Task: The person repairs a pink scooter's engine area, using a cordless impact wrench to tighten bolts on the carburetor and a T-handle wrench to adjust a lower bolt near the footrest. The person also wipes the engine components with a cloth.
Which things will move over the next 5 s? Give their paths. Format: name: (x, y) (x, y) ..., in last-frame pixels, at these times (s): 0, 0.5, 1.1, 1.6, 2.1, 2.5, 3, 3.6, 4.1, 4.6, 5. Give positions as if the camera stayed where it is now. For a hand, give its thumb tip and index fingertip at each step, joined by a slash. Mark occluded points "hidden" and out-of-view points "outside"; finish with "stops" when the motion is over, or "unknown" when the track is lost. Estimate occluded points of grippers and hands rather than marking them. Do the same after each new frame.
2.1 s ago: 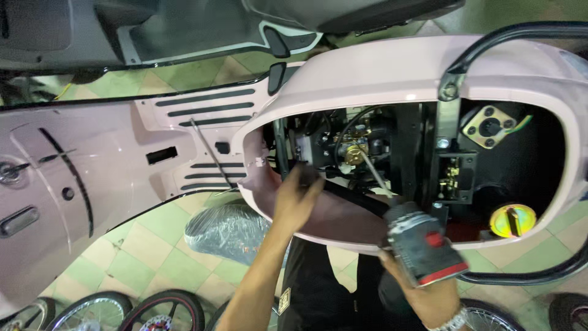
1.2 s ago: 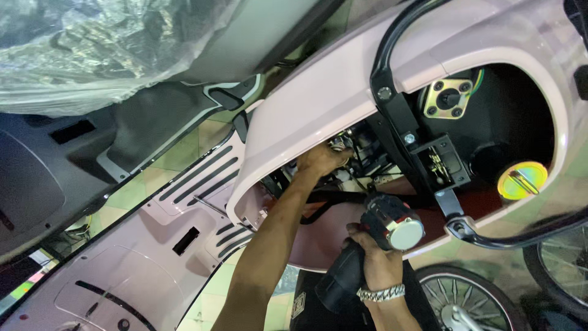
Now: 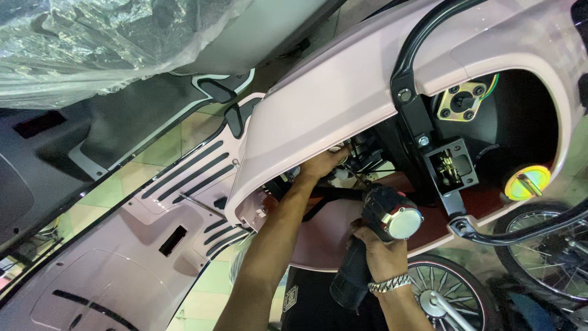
black and red cordless driver: (380, 228) (381, 225) (393, 214) (395, 213) (398, 213) (406, 224) (443, 253) (423, 261) (399, 244) (441, 250) (433, 238)
left hand: (352, 152)/(341, 134) (351, 152)/(342, 136) (351, 153)/(337, 133) (353, 153)/(338, 134) (353, 152)/(335, 131) (354, 152)/(336, 129) (342, 165)/(342, 177) (183, 227)/(193, 223) (217, 178)/(217, 179) (261, 213)/(255, 207) (362, 154)/(326, 133)
right hand: (360, 232)/(357, 228) (358, 229)/(357, 223) (368, 218)/(368, 215) (372, 215)/(372, 206) (376, 217)/(375, 211) (384, 232)/(382, 222) (415, 275)/(411, 258) (355, 273)/(353, 258) (340, 260)/(338, 244) (411, 272)/(411, 250) (405, 252)/(404, 238)

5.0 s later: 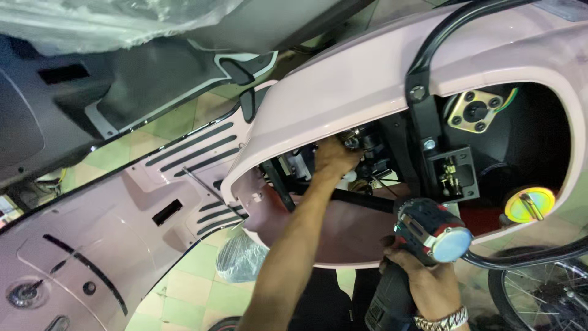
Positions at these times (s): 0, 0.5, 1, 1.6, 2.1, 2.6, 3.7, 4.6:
black and red cordless driver: (423, 243) (402, 219) (397, 211) (399, 200) (397, 206) (396, 206) (408, 215) (468, 255)
left hand: (366, 152)/(333, 127) (356, 152)/(339, 128) (353, 153)/(337, 132) (354, 153)/(340, 136) (354, 153)/(341, 137) (353, 154)/(337, 134) (353, 153)/(334, 130) (285, 211)/(292, 212)
right hand: (392, 252)/(393, 239) (377, 224)/(378, 214) (372, 216)/(374, 209) (373, 210)/(379, 201) (372, 212)/(376, 203) (368, 210)/(372, 204) (380, 225)/(380, 214) (399, 287)/(398, 259)

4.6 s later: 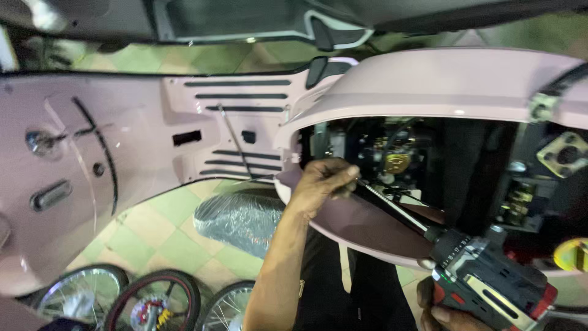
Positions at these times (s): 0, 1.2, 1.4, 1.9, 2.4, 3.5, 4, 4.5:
black and red cordless driver: (485, 283) (228, 136) (255, 136) (265, 144) stops
left hand: (354, 171)/(354, 176) (249, 160)/(242, 151) (268, 156)/(246, 146) (264, 151)/(255, 149) (386, 189)/(372, 179) (415, 159)/(363, 137) (414, 160)/(367, 138) (411, 164)/(373, 146)
right hand: (411, 287)/(416, 264) (250, 201)/(261, 171) (367, 201)/(370, 192) (408, 170)/(415, 173) (403, 165)/(406, 170) (408, 179)/(411, 179) (419, 180)/(420, 179) (406, 173)/(415, 171)

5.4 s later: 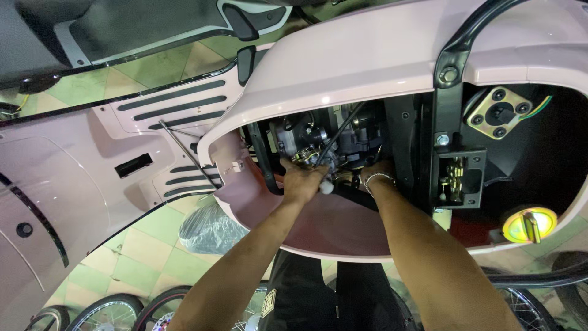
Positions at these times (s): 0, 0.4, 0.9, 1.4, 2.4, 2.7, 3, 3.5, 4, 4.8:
steel T-handle wrench: (188, 154) (188, 154) (188, 154) (188, 154) (188, 154) (188, 154) (188, 154) (188, 154) (188, 154) (149, 194)
carburetor with brass cap: (315, 164) (323, 168) (321, 168) (323, 168) (325, 167) (326, 168) (330, 168) (323, 167) (312, 170) (312, 170)
left hand: (328, 166)/(292, 157) (331, 170)/(309, 172) (314, 157)/(309, 159) (309, 160)/(315, 165) (307, 154)/(310, 157) (308, 157)/(316, 159) (317, 170)/(309, 162) (300, 170)/(295, 166) (185, 125)/(183, 123) (178, 203)/(165, 205)
right hand: (364, 163)/(380, 157) (364, 167)/(379, 161) (366, 166)/(380, 162) (340, 178)/(350, 164) (329, 186)/(344, 180) (336, 184)/(349, 181) (338, 184)/(347, 179) (330, 171)/(339, 166) (177, 223)/(182, 213) (242, 304)/(242, 296)

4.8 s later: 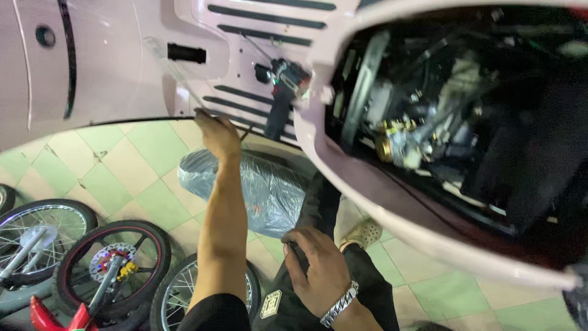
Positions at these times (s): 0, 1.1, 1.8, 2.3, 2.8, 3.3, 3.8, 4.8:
steel T-handle wrench: (188, 92) (340, 198) (351, 188) (359, 189) (369, 191) (379, 194) (375, 179) (375, 185)
left hand: (219, 116)/(204, 111) (339, 219)/(335, 216) (352, 212)/(354, 203) (360, 208)/(362, 198) (368, 214)/(370, 200) (381, 244)/(375, 243) (365, 203)/(371, 204) (384, 196)/(381, 190)
right hand: (286, 249)/(288, 241) (330, 232)/(327, 228) (348, 215)/(340, 208) (355, 215)/(347, 209) (366, 215)/(359, 215) (364, 211)/(365, 206) (366, 209)/(364, 201) (365, 209)/(374, 206)

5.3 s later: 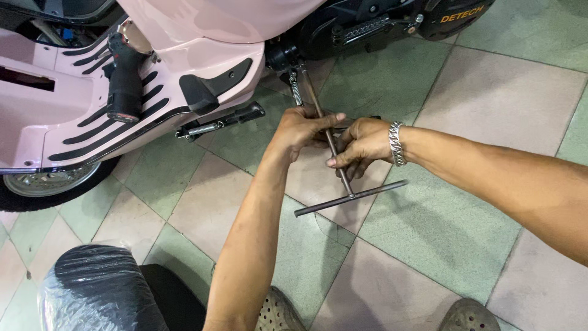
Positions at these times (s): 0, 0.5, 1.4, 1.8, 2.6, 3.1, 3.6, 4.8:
steel T-handle wrench: (327, 131) (328, 132) (330, 132) (329, 132) (331, 134) (331, 133) (326, 134) (340, 148)
left hand: (337, 118)/(330, 122) (322, 101)/(334, 102) (329, 106)/(326, 112) (322, 99)/(326, 105) (322, 101)/(326, 102) (321, 104)/(322, 106) (322, 101)/(327, 100) (302, 60)/(301, 66)
right hand: (331, 162)/(337, 164) (338, 159)/(333, 159) (329, 158)/(341, 155) (329, 155)/(338, 154) (324, 149)/(330, 156) (325, 148)/(328, 154) (321, 149)/(331, 152) (338, 171)/(345, 166)

